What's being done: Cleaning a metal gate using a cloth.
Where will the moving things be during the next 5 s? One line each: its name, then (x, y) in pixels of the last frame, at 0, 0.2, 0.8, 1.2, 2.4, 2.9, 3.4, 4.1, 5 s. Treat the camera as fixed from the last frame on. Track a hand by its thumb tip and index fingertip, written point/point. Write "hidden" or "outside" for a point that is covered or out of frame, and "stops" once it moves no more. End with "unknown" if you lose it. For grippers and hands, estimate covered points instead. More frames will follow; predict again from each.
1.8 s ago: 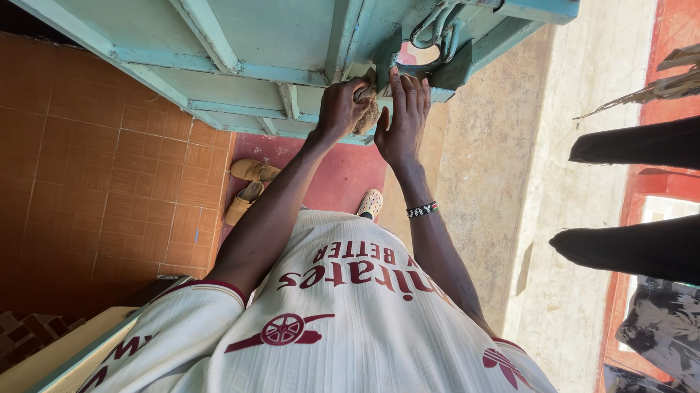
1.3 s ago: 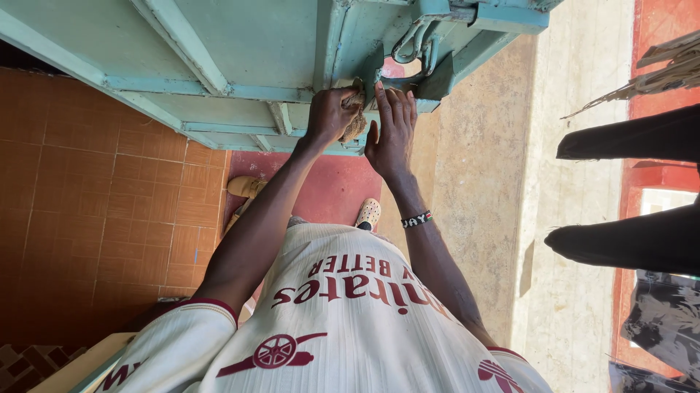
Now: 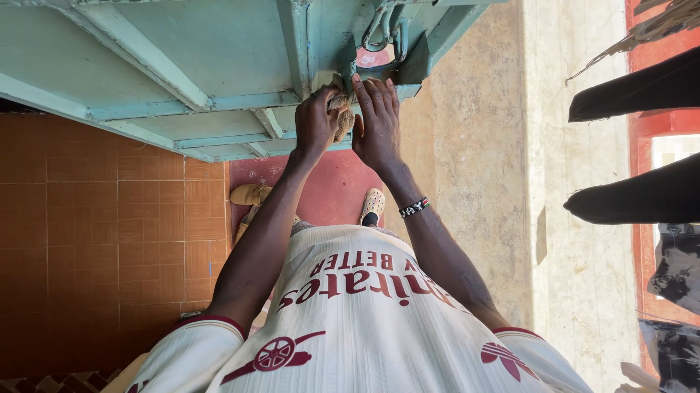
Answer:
small beige cleaning cloth: (340, 110) (339, 101) (341, 98) (339, 73) (347, 124) (348, 134) (356, 121) (371, 118) (379, 118)
left hand: (345, 107)/(336, 91) (337, 100)/(339, 76) (340, 81)/(334, 70) (339, 64)/(334, 51) (340, 99)/(344, 105) (345, 122)/(344, 128) (360, 88)/(363, 76) (368, 85)/(383, 64) (362, 84)/(373, 74)
right hand: (362, 119)/(358, 75) (361, 120)/(356, 77) (361, 120)/(357, 78) (362, 121)/(357, 78) (364, 124)/(357, 82) (339, 144)/(349, 127) (352, 109)/(354, 109) (370, 103)/(368, 103) (386, 102)/(385, 100)

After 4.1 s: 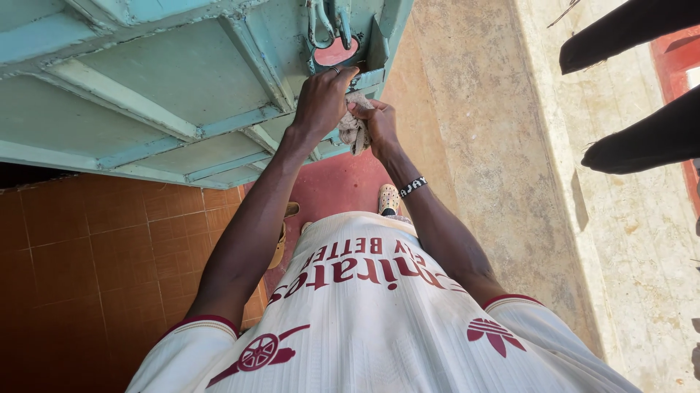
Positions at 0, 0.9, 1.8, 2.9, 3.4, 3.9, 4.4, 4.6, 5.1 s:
small beige cleaning cloth: (355, 120) (363, 119) (355, 116) (381, 103) (373, 106) (376, 92) (374, 98) (375, 99) (365, 112)
left hand: (343, 90)/(354, 66) (339, 90)/(348, 78) (333, 88)/(343, 74) (354, 99)/(343, 79) (357, 98)/(349, 82) (342, 100)/(347, 85) (340, 100)/(345, 85) (338, 98)/(343, 84) (335, 98)/(344, 75)
right hand: (351, 106)/(350, 106) (368, 102)/(367, 100) (358, 102)/(356, 103) (398, 86)/(388, 82) (375, 90)/(367, 87) (377, 76)/(367, 67) (376, 95)/(375, 89) (376, 97)/(375, 90) (368, 98)/(375, 97)

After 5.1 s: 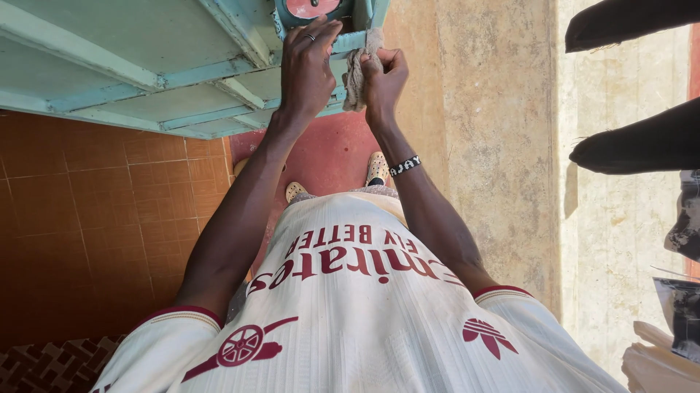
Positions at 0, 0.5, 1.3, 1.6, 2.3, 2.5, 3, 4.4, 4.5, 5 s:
small beige cleaning cloth: (360, 72) (328, 71) (330, 74) (333, 60) (326, 28) (329, 35) (329, 28) (335, 24) (334, 28) (336, 18)
left hand: (325, 52)/(336, 24) (303, 60)/(311, 41) (320, 61)/(324, 43) (333, 45)/(337, 45) (331, 29)/(326, 26) (333, 35)/(327, 29) (332, 27)/(327, 19) (336, 18)/(331, 6) (331, 30)/(327, 17) (331, 21)/(329, 1)
right hand: (365, 56)/(372, 55) (326, 58)/(333, 65) (356, 59)/(347, 28) (363, 57)/(351, 20) (364, 60)/(348, 22) (365, 62)/(350, 23) (367, 62)/(353, 26) stops

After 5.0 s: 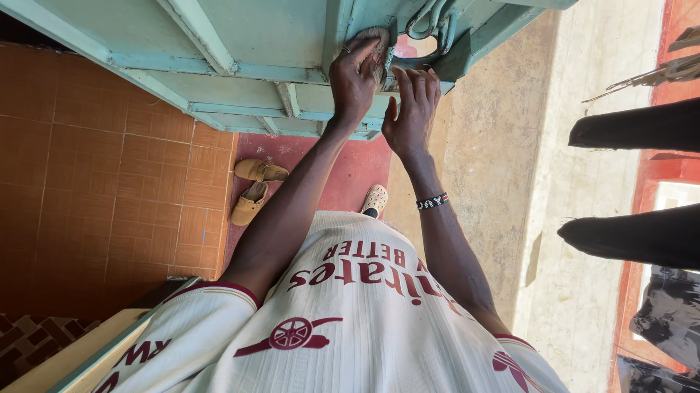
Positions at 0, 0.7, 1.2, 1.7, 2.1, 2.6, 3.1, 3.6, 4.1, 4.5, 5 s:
small beige cleaning cloth: (376, 55) (379, 64) (367, 93) (372, 94) (368, 88) (368, 101) (370, 104) (356, 110) (340, 74) (344, 84) (349, 133)
left hand: (372, 55)/(375, 38) (380, 54)/(383, 32) (366, 94)/(368, 80) (378, 91)/(383, 75) (372, 87)/(372, 71) (372, 101)/(375, 81) (379, 100)/(375, 90) (360, 94)/(355, 89) (339, 51)/(332, 66) (331, 70)/(335, 62) (329, 120)/(333, 98)
right hand: (396, 102)/(395, 67) (401, 102)/(400, 69) (399, 103)/(398, 72) (401, 104)/(404, 71) (395, 105)/(394, 71) (397, 105)/(396, 71) (397, 105)/(397, 72) (397, 108)/(396, 76) (352, 111)/(372, 72) (364, 87)/(357, 102) (380, 80)/(372, 66)

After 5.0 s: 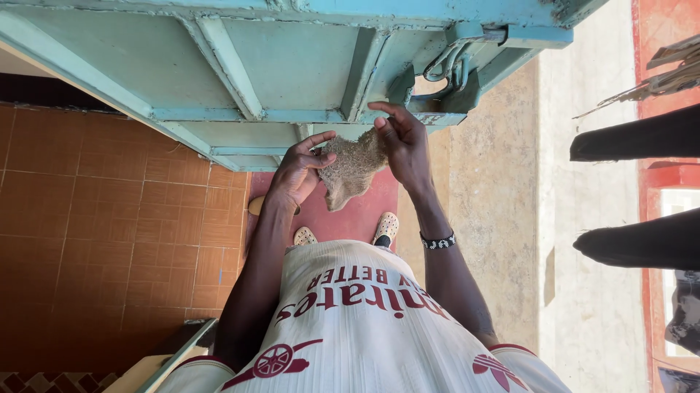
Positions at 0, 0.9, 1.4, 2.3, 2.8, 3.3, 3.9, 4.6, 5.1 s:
small beige cleaning cloth: (352, 167) (341, 153) (329, 155) (324, 149) (349, 162) (327, 147) (339, 159) (353, 128) (358, 94)
left hand: (332, 156)/(334, 135) (282, 174)/(277, 161) (272, 137)/(261, 136) (305, 135)/(310, 124) (322, 141)/(301, 123) (332, 141)/(321, 139) (319, 142)/(289, 116) (303, 119)/(292, 102) (294, 76)/(271, 32)
right hand: (377, 119)/(370, 107) (424, 140)/(410, 116) (399, 132)/(405, 132) (360, 148)/(357, 142) (349, 159)/(345, 152) (355, 150)/(369, 139) (356, 140)/(337, 143) (364, 125)/(360, 111) (360, 111)/(350, 84)

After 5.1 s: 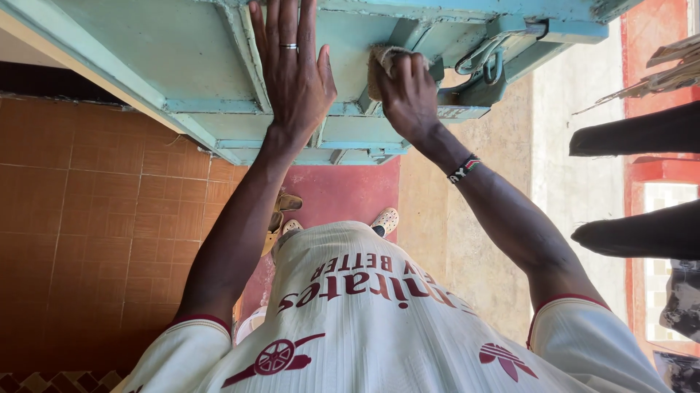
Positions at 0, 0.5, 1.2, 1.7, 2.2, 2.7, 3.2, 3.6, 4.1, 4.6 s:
small beige cleaning cloth: (385, 68) (391, 53) (396, 49) (366, 112) (402, 79) (391, 83) (374, 99) (385, 67) (405, 51) (377, 84)
left hand: (326, 48)/outside (323, 46)/outside (322, 45)/(309, 2) (321, 53)/(314, 4) (324, 54)/(312, 5) (323, 52)/(313, 3) (322, 53)/(313, 4) (315, 49)/(307, 4) (319, 49)/(314, 9) (317, 50)/(311, 13)
right hand: (387, 85)/(377, 57) (397, 65)/(394, 33) (397, 63)/(401, 32) (366, 124)/(366, 104) (399, 88)/(403, 65) (394, 96)/(395, 67) (377, 107)/(376, 88) (386, 79)/(388, 52) (405, 64)/(412, 35) (388, 94)/(384, 72)

